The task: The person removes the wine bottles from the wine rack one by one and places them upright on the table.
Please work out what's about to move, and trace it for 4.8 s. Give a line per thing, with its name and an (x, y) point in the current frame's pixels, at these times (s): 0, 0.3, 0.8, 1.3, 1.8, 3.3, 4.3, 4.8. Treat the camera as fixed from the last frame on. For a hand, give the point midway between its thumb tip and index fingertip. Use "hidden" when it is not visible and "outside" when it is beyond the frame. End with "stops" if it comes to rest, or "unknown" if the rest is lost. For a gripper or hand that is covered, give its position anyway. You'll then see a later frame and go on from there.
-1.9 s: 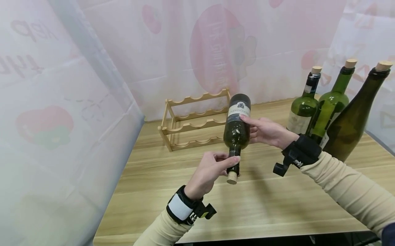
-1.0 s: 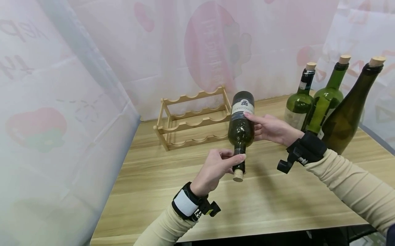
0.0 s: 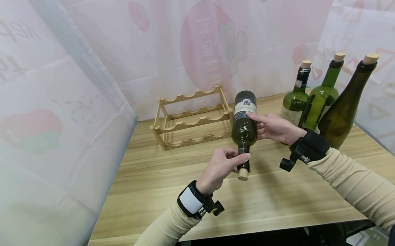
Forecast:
dark green wine bottle with white label: (244, 127) (246, 128) (249, 129) (250, 129) (252, 126) (250, 126) (258, 118) (258, 120)
left hand: (244, 157) (246, 158) (248, 157) (248, 153) (249, 151) (240, 137) (242, 133) (244, 135)
right hand: (242, 118) (244, 119) (247, 119) (253, 123) (240, 146) (246, 124) (257, 102) (257, 100)

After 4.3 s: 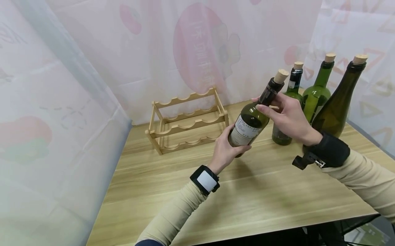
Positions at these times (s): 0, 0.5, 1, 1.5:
dark green wine bottle with white label: (253, 120) (253, 122) (261, 119) (267, 118)
left hand: (238, 135) (240, 137) (246, 136) (252, 135)
right hand: (252, 104) (251, 102) (258, 101) (266, 99)

